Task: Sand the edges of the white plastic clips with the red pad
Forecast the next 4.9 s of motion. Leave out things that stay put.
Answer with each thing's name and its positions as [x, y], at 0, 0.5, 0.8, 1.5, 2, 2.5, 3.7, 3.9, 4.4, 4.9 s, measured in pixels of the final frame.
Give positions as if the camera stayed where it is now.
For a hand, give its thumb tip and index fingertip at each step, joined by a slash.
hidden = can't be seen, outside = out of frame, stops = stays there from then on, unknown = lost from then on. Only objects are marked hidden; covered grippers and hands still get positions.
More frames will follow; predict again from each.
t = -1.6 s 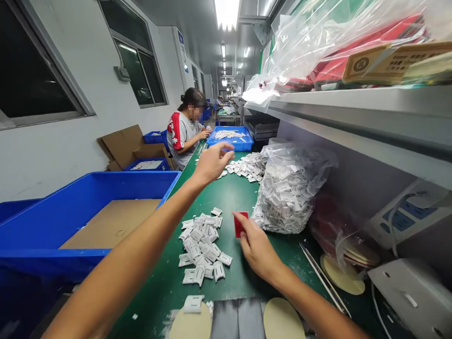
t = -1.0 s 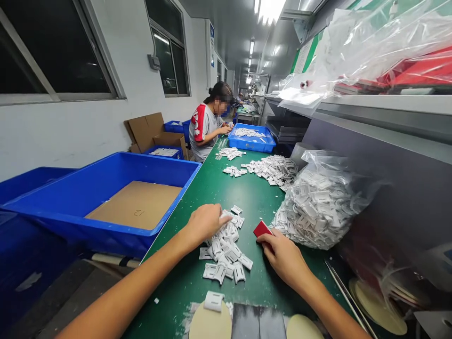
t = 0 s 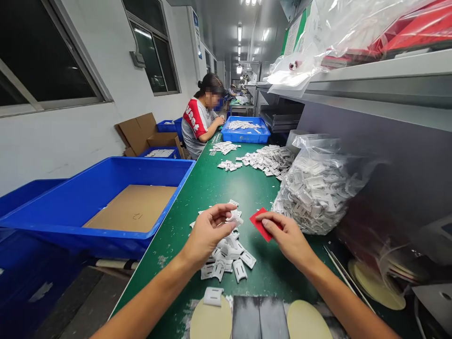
red sanding pad: [263, 224] [268, 225] [262, 221] [265, 225] [269, 222] [267, 217] [270, 221] [258, 236] [254, 237] [266, 227]
white plastic clip: [232, 216] [242, 235] [244, 243] [242, 240] [249, 251] [255, 272] [239, 239] [241, 242] [243, 245] [240, 243]
left hand: [236, 221]/[234, 207] [242, 238]/[236, 213] [241, 248]/[239, 233] [240, 247]/[240, 232] [248, 256]/[248, 246] [252, 269]/[253, 261] [239, 243]/[237, 235] [237, 248]/[238, 241] [233, 252]/[239, 243] [230, 251]/[240, 243]
right hand: [264, 221]/[256, 222] [269, 217]/[262, 217] [258, 224]/[250, 220] [259, 235]/[253, 235] [269, 237]/[264, 232] [261, 230]/[254, 225] [268, 233]/[262, 206] [262, 237]/[247, 221] [263, 232]/[249, 220] [266, 227]/[252, 212]

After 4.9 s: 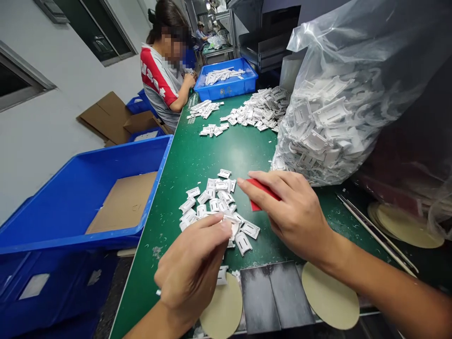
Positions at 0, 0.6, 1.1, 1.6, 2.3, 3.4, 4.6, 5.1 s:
red sanding pad: [263, 194] [250, 209] [248, 214] [258, 230] [270, 197] [265, 190] [258, 184] [255, 202]
white plastic clip: [230, 223] [222, 224] [231, 233] [238, 241] [237, 223] [232, 226] [231, 218] [226, 213]
left hand: [221, 234]/[227, 227] [220, 226]/[216, 217] [226, 232]/[205, 216] [247, 238]/[214, 193] [231, 224]/[212, 192] [234, 226]/[220, 204] [227, 220]/[217, 201] [225, 216]/[212, 194]
right hand: [262, 194]/[241, 180] [250, 214]/[234, 183] [246, 235]/[231, 198] [240, 227]/[229, 201] [259, 179]/[258, 173] [255, 191]/[249, 191] [255, 185]/[247, 185] [255, 199]/[241, 196]

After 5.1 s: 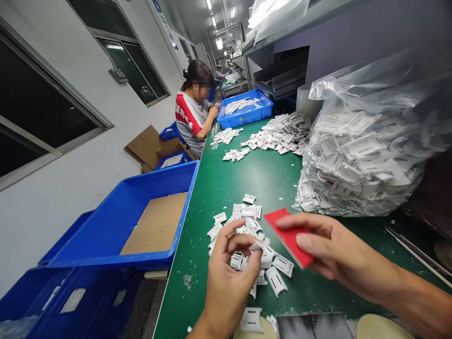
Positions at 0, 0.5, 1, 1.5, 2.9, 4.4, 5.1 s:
red sanding pad: [291, 237] [291, 225] [294, 226] [292, 218] [281, 218] [287, 231] [281, 226]
white plastic clip: [258, 246] [273, 258] [252, 244] [255, 238] hidden hidden hidden
white plastic clip: hidden hidden hidden hidden hidden [259, 232] [267, 243]
left hand: [257, 248]/[243, 223] [267, 259]/[250, 225] [253, 246]/[253, 235] [258, 244]/[251, 236] [267, 106]/[259, 100] [257, 235]/[256, 211] [265, 247]/[277, 240]
right hand: [291, 235]/[274, 229] [285, 225]/[274, 225] [284, 222]/[275, 226] [296, 222]/[281, 211] [277, 225]/[273, 221] [282, 234]/[270, 215] [274, 242]/[262, 233]

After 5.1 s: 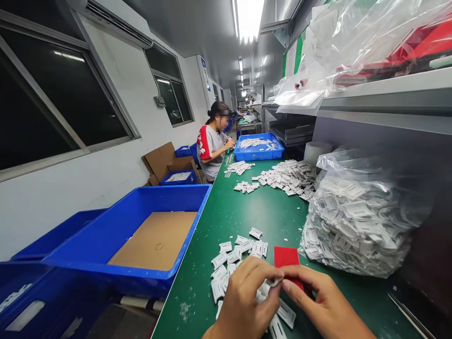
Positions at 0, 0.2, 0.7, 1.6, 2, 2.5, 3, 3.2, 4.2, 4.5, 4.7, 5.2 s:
red sanding pad: [288, 266] [289, 268] [297, 260] [296, 273] [296, 265] [294, 262] [299, 267] stops
white plastic clip: [275, 280] [275, 277] [271, 278] [274, 281] [279, 287] [275, 280] [281, 286] stops
left hand: [272, 285]/[285, 279] [274, 283]/[282, 274] [275, 284]/[269, 267] [277, 277]/[273, 268] [281, 291]/[273, 286] [276, 277]/[270, 268] [283, 288]/[274, 277] [285, 293]/[276, 279] [286, 285]/[281, 280] stops
right hand: [281, 280]/[269, 271] [283, 281]/[272, 277] [298, 257]/[289, 252] [299, 279]/[284, 269] [291, 269]/[280, 261] [288, 275]/[277, 262] [285, 292]/[280, 278] [284, 295]/[281, 282] [286, 289]/[282, 278] [285, 294]/[283, 280] stops

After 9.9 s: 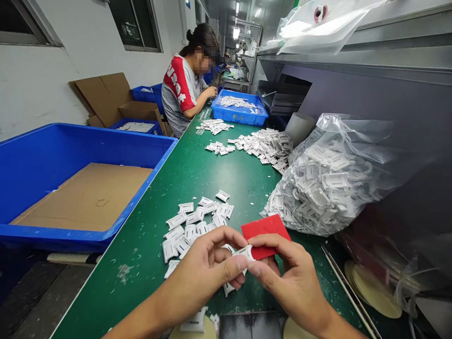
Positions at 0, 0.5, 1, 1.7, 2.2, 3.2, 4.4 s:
red sanding pad: [266, 236] [267, 237] [267, 237] [267, 237] [267, 238] [271, 237] [265, 268]
left hand: [252, 254]/[245, 247] [252, 254]/[244, 248] [251, 256]/[244, 249] [251, 256]/[244, 249] [251, 256]/[244, 249] [251, 263]/[242, 245] [251, 269]/[240, 257]
right hand: [248, 260]/[248, 247] [249, 263]/[249, 249] [249, 264]/[249, 249] [248, 263]/[249, 249] [248, 264]/[248, 249] [252, 260]/[249, 245] [271, 242]/[250, 231]

